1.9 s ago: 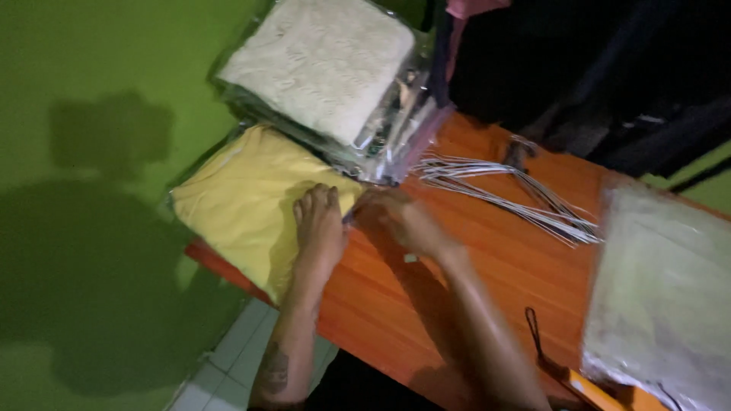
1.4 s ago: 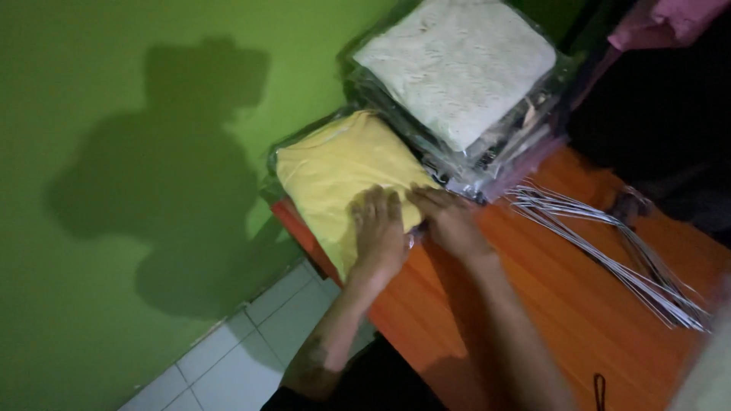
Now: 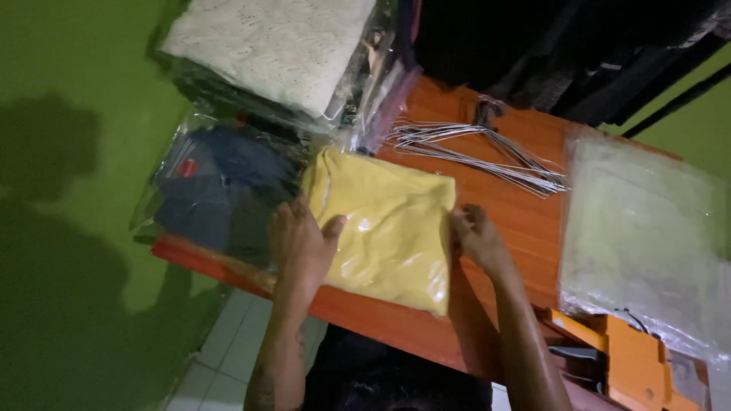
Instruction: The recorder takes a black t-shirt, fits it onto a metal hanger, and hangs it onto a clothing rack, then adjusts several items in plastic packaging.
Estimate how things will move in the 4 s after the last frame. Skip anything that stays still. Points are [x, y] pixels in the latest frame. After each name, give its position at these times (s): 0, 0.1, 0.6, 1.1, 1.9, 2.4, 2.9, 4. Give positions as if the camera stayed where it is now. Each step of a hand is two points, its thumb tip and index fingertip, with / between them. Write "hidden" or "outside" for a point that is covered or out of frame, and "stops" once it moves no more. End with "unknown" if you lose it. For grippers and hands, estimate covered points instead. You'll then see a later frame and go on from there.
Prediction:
folded yellow garment: [383, 231] [397, 234] [410, 250] [469, 171] [416, 252] [414, 249] [399, 244] [380, 244]
clear plastic garment bag: [383, 231] [397, 234] [410, 250] [469, 171] [416, 252] [415, 249] [406, 246] [388, 246]
left hand: [344, 218]/[300, 197] [357, 224]/[314, 199] [362, 226]/[341, 224] [381, 197]/[368, 156] [368, 227]/[337, 190] [365, 228]/[342, 184] [342, 224]/[316, 185] [320, 226]/[298, 188]
right hand: [460, 211]/[466, 205] [454, 219]/[462, 223] [464, 235]/[475, 243] [518, 221]/[538, 199] [482, 248]/[499, 235] [489, 250]/[496, 248] [525, 256]/[533, 249] [481, 276]/[473, 255]

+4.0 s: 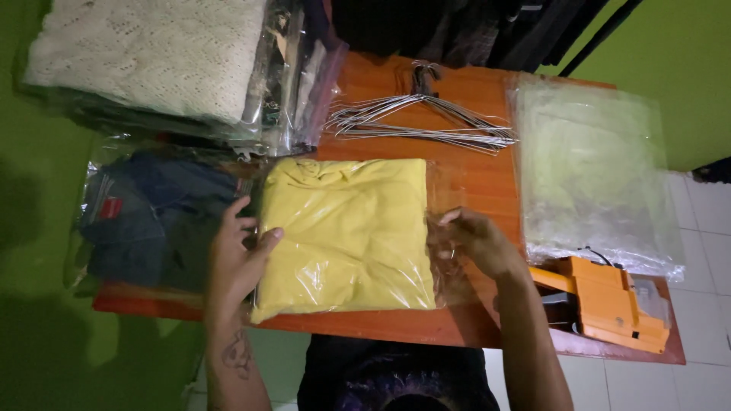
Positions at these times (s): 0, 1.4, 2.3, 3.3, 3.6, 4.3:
folded yellow garment: [346, 236] [364, 234] [430, 230] [431, 226] stops
clear plastic garment bag: [354, 236] [365, 234] [320, 242] [225, 231] [203, 195] [415, 120]
left hand: [280, 233]/[249, 199] [269, 213]/[269, 206] [203, 219]/[205, 210] [65, 231]/[43, 219] [28, 181]/outside [338, 161]/[322, 142]
right hand: [453, 244]/[442, 225] [441, 222]/[446, 229] [499, 208]/[506, 218] [440, 206]/[444, 181] [417, 225]/[415, 219] [496, 200]/[449, 179]

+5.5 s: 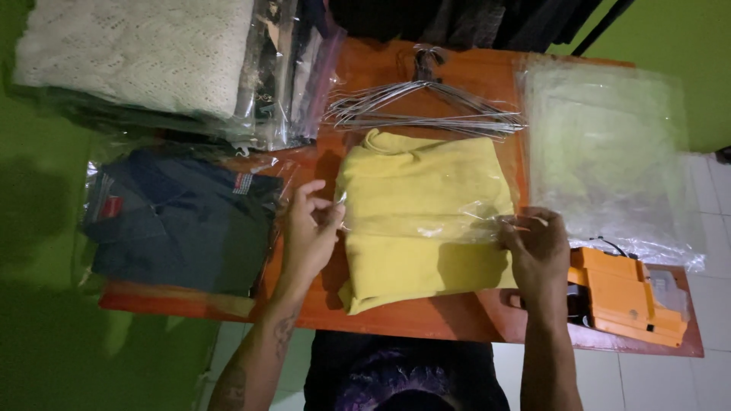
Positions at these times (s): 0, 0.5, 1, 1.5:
left hand: [343, 208]/[324, 183] [353, 241]/[340, 205] [358, 243]/[338, 205] [366, 149]/[358, 137]
right hand: [508, 226]/[521, 215] [515, 236]/[524, 229] [519, 250]/[521, 222] [515, 245]/[513, 226]

